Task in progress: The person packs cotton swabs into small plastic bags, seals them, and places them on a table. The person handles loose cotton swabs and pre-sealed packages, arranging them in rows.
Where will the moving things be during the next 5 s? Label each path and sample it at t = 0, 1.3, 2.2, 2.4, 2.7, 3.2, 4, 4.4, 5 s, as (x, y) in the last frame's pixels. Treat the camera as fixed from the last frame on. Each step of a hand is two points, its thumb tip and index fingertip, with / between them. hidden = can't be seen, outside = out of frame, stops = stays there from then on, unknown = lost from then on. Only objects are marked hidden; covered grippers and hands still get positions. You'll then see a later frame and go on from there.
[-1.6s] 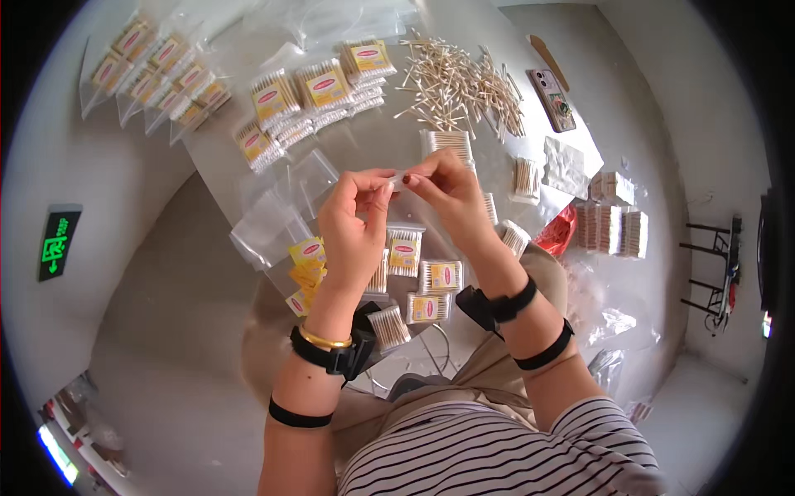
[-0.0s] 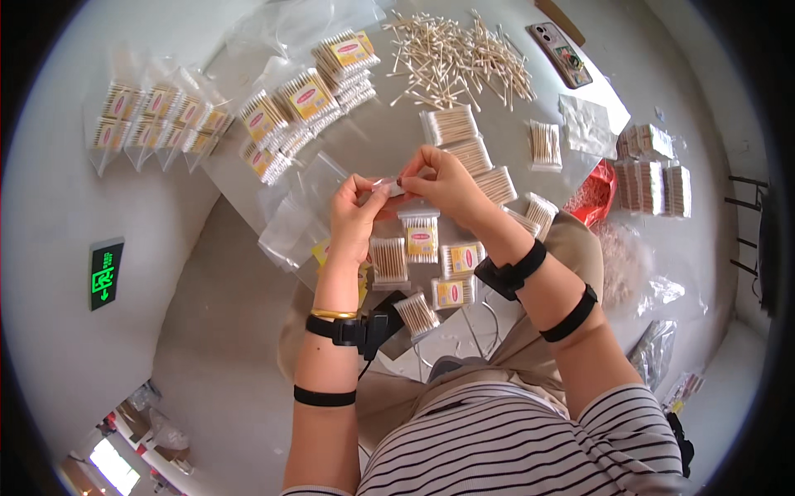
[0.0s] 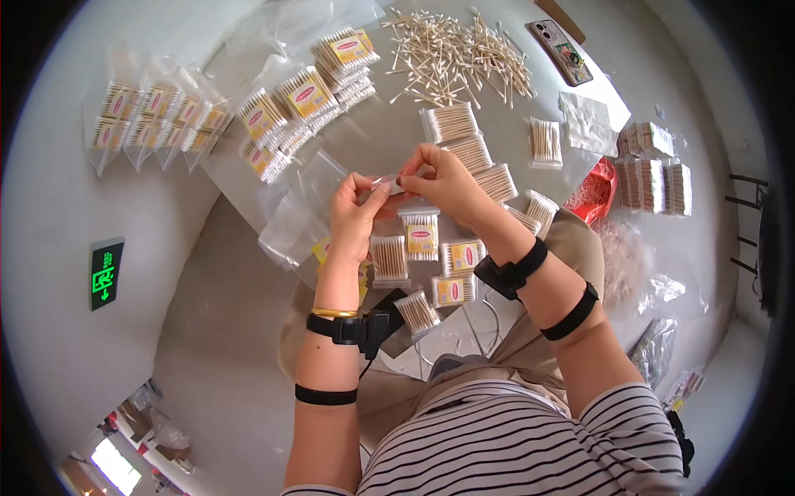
bag of cotton swabs with yellow label: (386, 188) (407, 328) outside outside outside outside outside outside outside
left hand: (385, 183)/(378, 189) (435, 345)/(404, 309) outside outside outside outside outside outside outside
right hand: (402, 181)/(409, 177) (487, 308)/(491, 306) outside outside outside outside outside outside outside

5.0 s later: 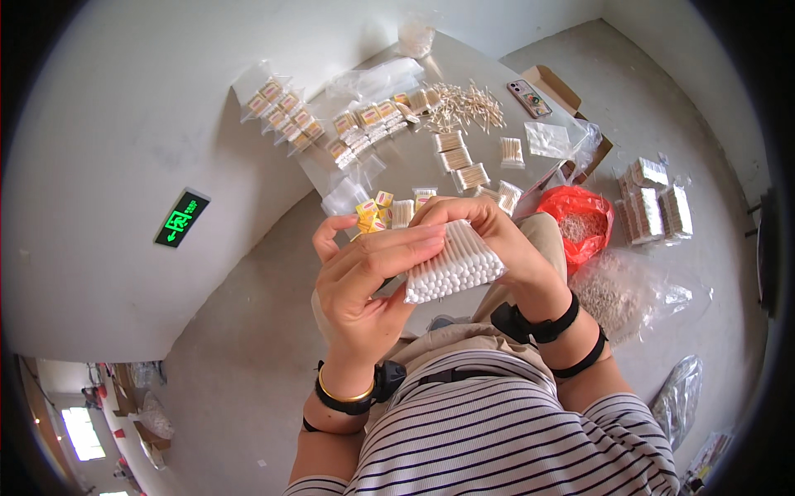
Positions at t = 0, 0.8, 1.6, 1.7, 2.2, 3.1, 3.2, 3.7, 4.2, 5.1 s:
bag of cotton swabs with yellow label: (450, 262) (438, 269) (431, 270) (429, 268) (424, 267) (432, 270) (428, 271) (430, 283) (423, 276) (373, 269)
left hand: (433, 266)/(434, 247) (462, 286)/(461, 256) (457, 288)/(431, 269) (453, 284)/(428, 265) (442, 278)/(424, 262) (451, 305)/(428, 264) (442, 312)/(427, 270) (439, 335)/(441, 294) (433, 324)/(429, 279) (336, 277)/(360, 239)
right hand: (429, 255)/(414, 241) (418, 252)/(405, 242) (417, 252)/(405, 246) (418, 252)/(406, 246) (433, 254)/(413, 233) (429, 239)/(421, 231) (431, 243)/(424, 232) (439, 252)/(430, 235) (432, 248)/(427, 233) (411, 274)/(408, 253)

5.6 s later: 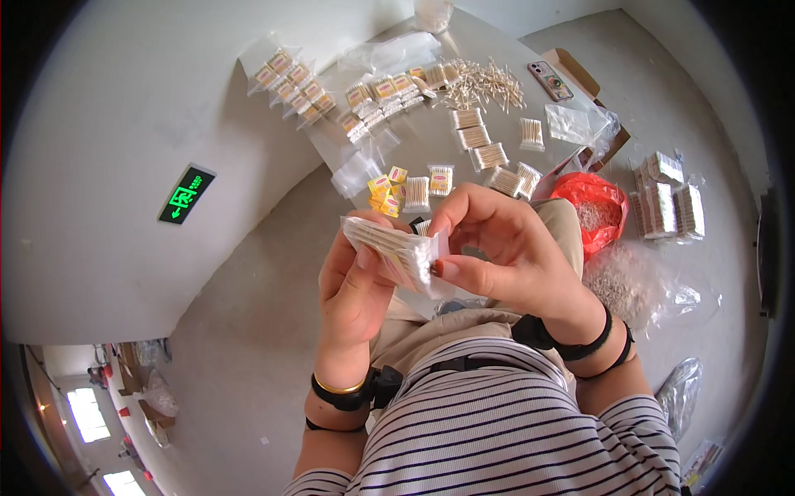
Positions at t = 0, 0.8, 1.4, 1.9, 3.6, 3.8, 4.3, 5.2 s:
bag of cotton swabs with yellow label: (395, 253) (389, 251) (428, 237) (462, 279) (448, 261) (441, 261) (438, 267) (432, 280)
left hand: (354, 254)/(382, 219) (376, 252)/(381, 224) (437, 254)/(407, 223) (466, 305)/(459, 267) (430, 299)/(429, 236) (418, 297)/(429, 234) (419, 308)/(432, 231) (466, 293)/(441, 252)
right hand: (437, 268)/(433, 242) (445, 267)/(435, 239) (451, 273)/(432, 219) (449, 276)/(425, 242) (440, 263)/(414, 230) (439, 261)/(414, 228) (438, 262)/(412, 225) (432, 274)/(406, 242)

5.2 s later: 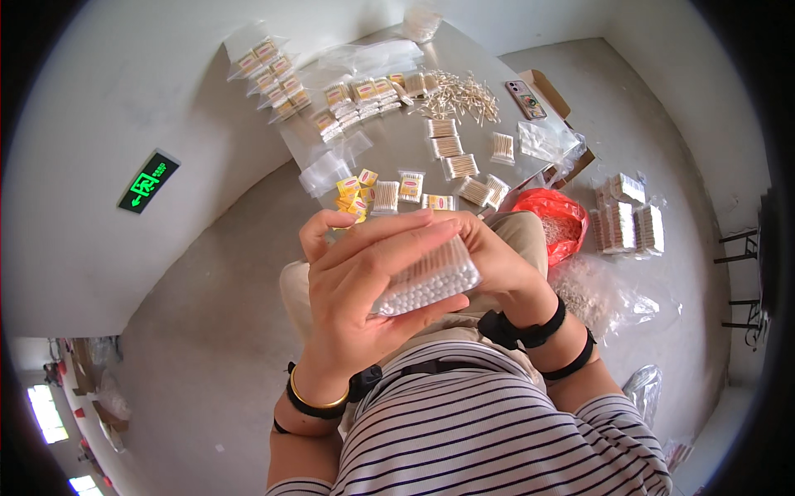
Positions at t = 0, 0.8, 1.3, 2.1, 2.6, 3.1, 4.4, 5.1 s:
bag of cotton swabs with yellow label: (426, 275) (384, 217) (375, 206) (360, 178) (368, 164) (362, 155) (389, 142) (386, 144)
left hand: (461, 289)/(445, 246) (390, 233)/(382, 212) (382, 225)/(378, 204) (358, 194)/(374, 184) (378, 180)/(388, 176) (379, 165)/(386, 162) (395, 155)/(392, 154) (390, 154)/(389, 156)
right hand: (422, 271)/(395, 238) (398, 235)/(382, 215) (393, 230)/(378, 213) (393, 208)/(390, 181) (393, 185)/(394, 173) (395, 156)/(400, 155) (404, 151)/(406, 151) (402, 153)/(405, 152)

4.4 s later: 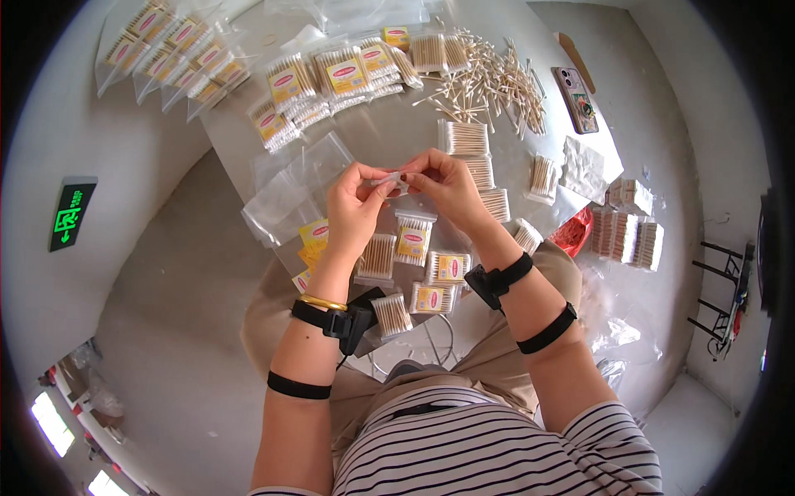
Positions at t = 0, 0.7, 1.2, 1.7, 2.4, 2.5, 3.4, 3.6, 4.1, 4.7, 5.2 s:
bag of cotton swabs with yellow label: (388, 185) (383, 187) (337, 196) (251, 123) (264, 111) stops
bag of cotton swabs with yellow label: (412, 238) (412, 238) (412, 238) (412, 238) (412, 238) (412, 238) (412, 238) (414, 234) (464, 332) outside outside
left hand: (390, 182)/(385, 178) (381, 180)/(380, 180) (354, 214)/(334, 196) (255, 122)/(252, 131) (251, 121)/(243, 125) (244, 133)/(235, 135) (407, 247)/(414, 209) (402, 237)/(414, 200) (424, 321)/(443, 283) outside outside
right hand: (406, 176)/(408, 174) (402, 179)/(406, 177) (358, 170)/(353, 161) (394, 190)/(382, 191) (430, 195)/(420, 196) (450, 191)/(441, 190) (486, 221)/(490, 218) (477, 264)/(479, 258) (503, 336)/(505, 320) outside outside

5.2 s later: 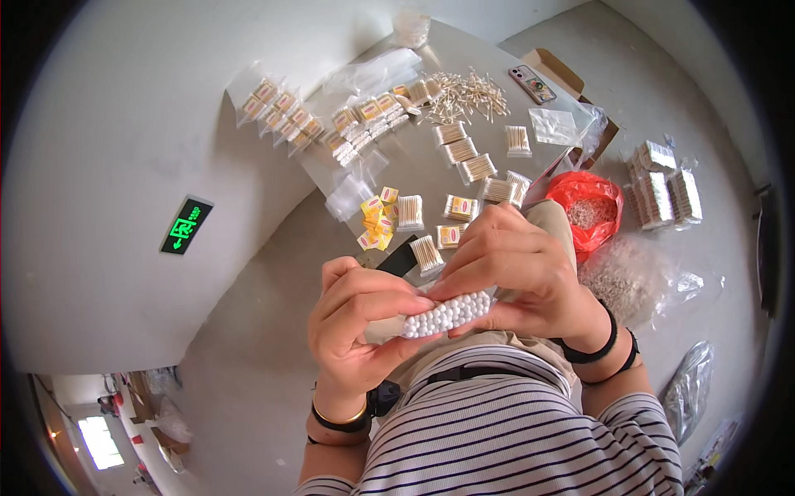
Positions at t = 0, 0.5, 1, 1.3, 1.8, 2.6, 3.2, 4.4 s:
bag of cotton swabs with yellow label: (446, 310) (445, 305) (436, 303) (435, 304) (427, 306) (404, 288) (378, 265) (354, 269)
left hand: (446, 330)/(421, 303) (440, 328)/(416, 306) (432, 316)/(420, 294) (430, 317)/(422, 294) (437, 311)/(421, 297) (428, 298)/(410, 275) (385, 274)/(359, 258) (347, 281)/(343, 247)
right hand: (454, 334)/(442, 295) (464, 326)/(455, 300) (459, 332)/(447, 284) (460, 333)/(460, 288) (448, 331)/(447, 291) (443, 318)/(427, 241) (418, 275)/(411, 259) (374, 312)/(370, 245)

